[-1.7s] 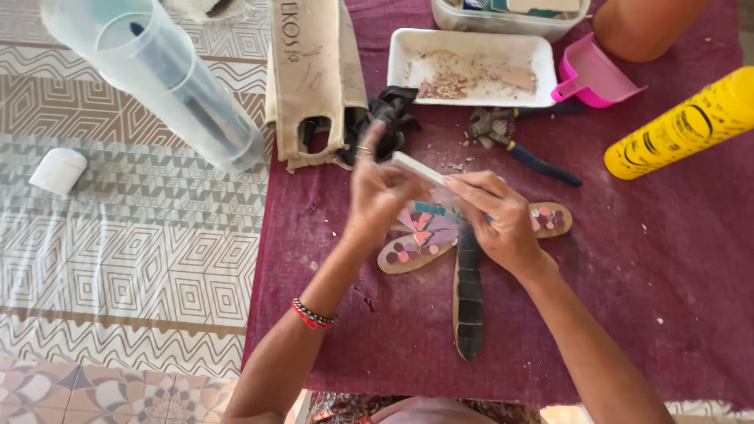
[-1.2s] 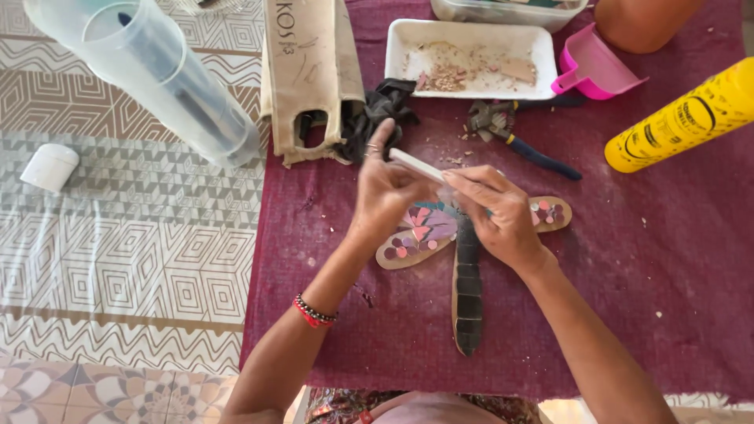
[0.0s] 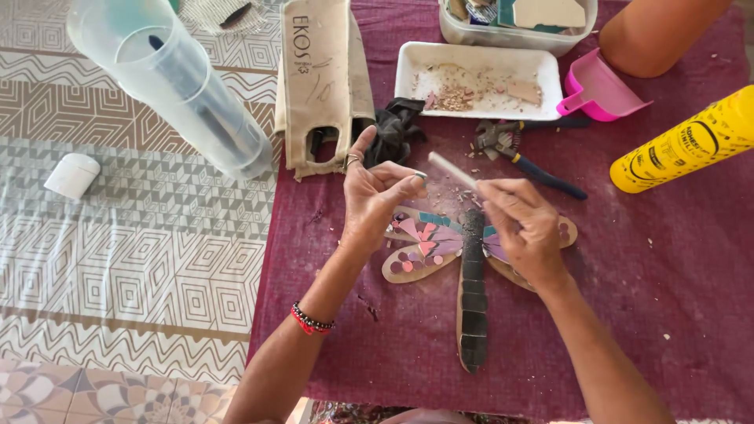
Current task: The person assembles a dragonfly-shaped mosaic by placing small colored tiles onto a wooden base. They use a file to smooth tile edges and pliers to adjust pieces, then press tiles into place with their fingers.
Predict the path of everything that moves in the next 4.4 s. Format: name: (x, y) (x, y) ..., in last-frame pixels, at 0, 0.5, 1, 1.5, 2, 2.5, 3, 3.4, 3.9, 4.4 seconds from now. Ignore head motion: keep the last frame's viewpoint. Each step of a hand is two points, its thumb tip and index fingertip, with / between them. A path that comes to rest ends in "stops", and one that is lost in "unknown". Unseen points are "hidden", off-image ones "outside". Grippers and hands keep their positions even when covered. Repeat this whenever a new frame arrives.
flat pale gray file: (470, 183) (452, 191) (455, 198) (450, 197) (495, 173) (478, 183) (453, 198) (448, 199) (442, 206) (438, 210)
left hand: (419, 181)/(373, 132) (426, 183)/(386, 140) (432, 200)/(396, 138) (430, 201)/(395, 135) (421, 178)/(414, 168) (425, 184)/(406, 141) (435, 210)/(408, 135) (443, 217)/(415, 147) (437, 224)/(429, 163) (447, 229)/(429, 166)
right hand: (483, 203)/(475, 188) (462, 211)/(452, 194) (471, 210)/(458, 199) (466, 210)/(453, 199) (508, 190)/(502, 173) (491, 200)/(485, 182) (465, 216)/(453, 200) (465, 213)/(452, 200) (458, 216)/(445, 205) (452, 219)/(437, 209)

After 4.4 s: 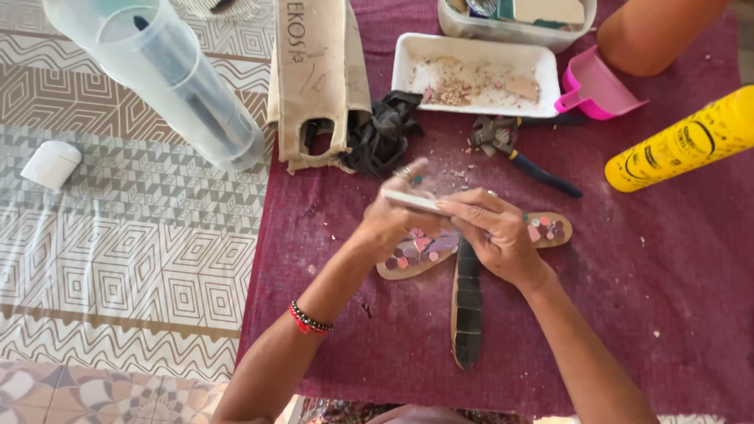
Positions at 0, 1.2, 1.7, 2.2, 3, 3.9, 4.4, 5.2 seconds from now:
flat pale gray file: (435, 207) (446, 200) (445, 191) (444, 190) (473, 183) (444, 198) (478, 182) (460, 196)
left hand: (443, 227)/(426, 162) (431, 210)/(412, 141) (435, 204)/(407, 140) (438, 193)/(401, 129) (421, 178)/(419, 164) (448, 216)/(424, 166) (418, 177)/(392, 143) (427, 190)/(408, 158)
right hand: (450, 217)/(434, 206) (462, 212)/(450, 199) (460, 208)/(450, 192) (458, 208)/(449, 191) (481, 201)/(478, 180) (456, 213)/(450, 199) (489, 198)/(482, 183) (470, 210)/(462, 194)

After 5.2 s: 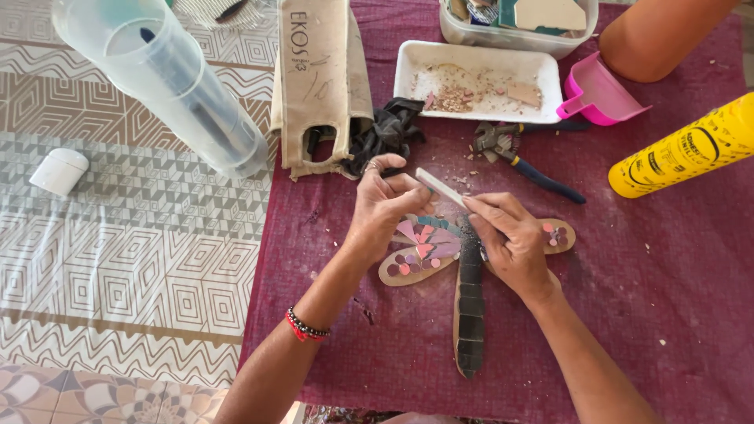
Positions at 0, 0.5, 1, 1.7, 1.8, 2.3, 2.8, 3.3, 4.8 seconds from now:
flat pale gray file: (459, 200) (446, 199) (446, 198) (481, 185) (479, 186) (475, 190) (459, 199) (446, 201) (476, 189)
left hand: (427, 194)/(408, 162) (437, 210)/(419, 166) (440, 212)/(419, 157) (408, 175)/(408, 162) (409, 176)/(411, 163) (423, 178)/(415, 172) (429, 193)/(405, 161) (444, 214)/(410, 155) (421, 179)/(420, 169)
right hand: (470, 214)/(462, 198) (458, 214)/(450, 199) (457, 215)/(449, 200) (491, 199)/(486, 182) (489, 200)/(483, 184) (486, 204)/(480, 186) (470, 215)/(460, 197) (456, 220)/(449, 203) (489, 204)/(482, 185)

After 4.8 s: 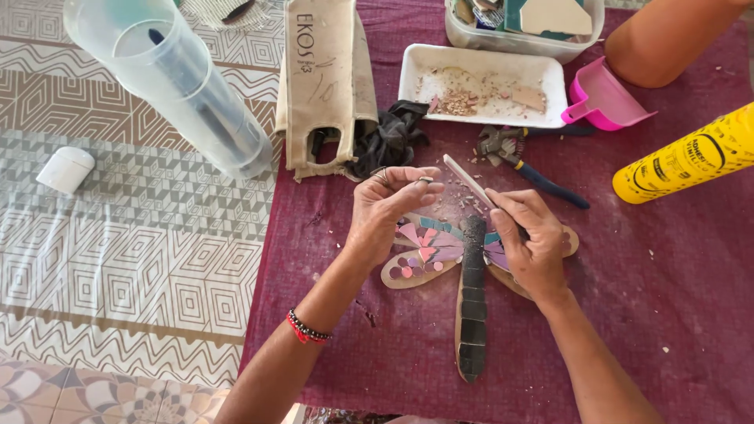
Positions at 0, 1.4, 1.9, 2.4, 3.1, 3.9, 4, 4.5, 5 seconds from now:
flat pale gray file: (482, 193) (456, 219) (513, 174) (495, 185) stops
small teal mosaic tile: (426, 179) hidden (430, 197) (437, 186) hidden hidden hidden (414, 216) (415, 217)
left hand: (427, 183)/(426, 172) (432, 231)/(421, 153) (430, 205)/(399, 138) (434, 199)/(438, 174) (417, 208)/(418, 204) (419, 212)/(419, 212) (417, 212)/(419, 211) (405, 212)/(418, 205) (411, 215)/(417, 207)
right hand: (495, 208)/(488, 190) (473, 230)/(459, 214) (530, 195)/(519, 177) (508, 198)/(501, 182) stops

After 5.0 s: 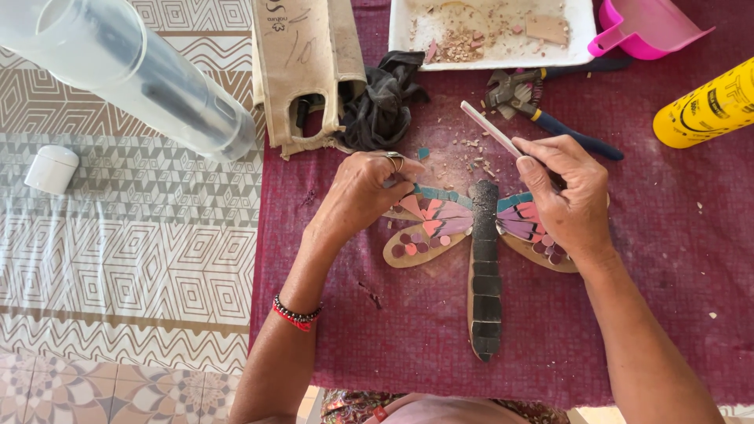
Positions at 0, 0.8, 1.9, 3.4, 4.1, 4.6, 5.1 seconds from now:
left hand: (411, 186)/(417, 176) (409, 189)/(417, 180) (406, 190)/(401, 182) (398, 193)/(416, 185) (403, 192)/(423, 171) (423, 197)/(435, 168) (428, 195)/(428, 176)
right hand: (520, 153)/(517, 140) (507, 160)/(505, 145) (445, 221)/(430, 172) (429, 189)/(422, 144) (432, 188)/(424, 149) (482, 174)/(483, 114) (452, 204)/(447, 143)

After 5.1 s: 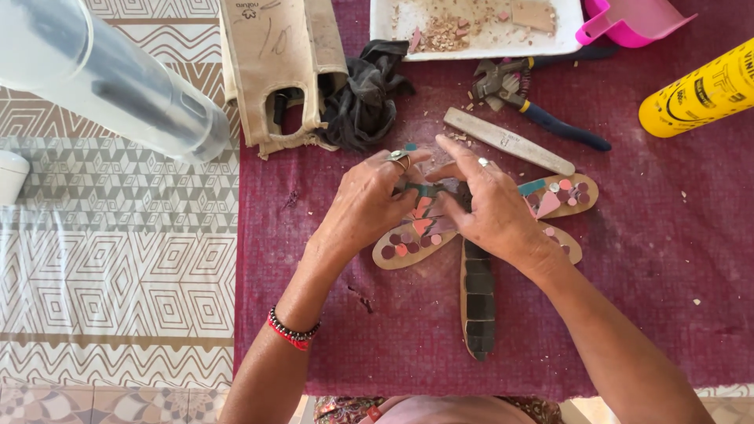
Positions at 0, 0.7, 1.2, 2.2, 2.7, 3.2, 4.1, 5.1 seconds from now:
flat pale gray file: (509, 141) (509, 141) (509, 141) (509, 141) (509, 141) (509, 141) (509, 141) (450, 130)
small teal mosaic tile: (415, 188) (418, 190) (412, 189) (410, 189) (409, 190) (408, 190) (416, 185) (403, 146)
left hand: (419, 194)/(418, 173) (415, 190)/(425, 169) (406, 186)/(411, 181) (405, 193)/(406, 179) (401, 193)/(405, 181) (398, 191)/(406, 181) (410, 193)/(408, 174) (402, 147)/(397, 121)
right hand: (443, 202)/(437, 139) (450, 200)/(435, 139) (447, 203)/(431, 148) (422, 198)/(419, 147) (422, 194)/(418, 148) (427, 195)/(416, 147) (423, 195)/(428, 138) (471, 154)/(459, 128)

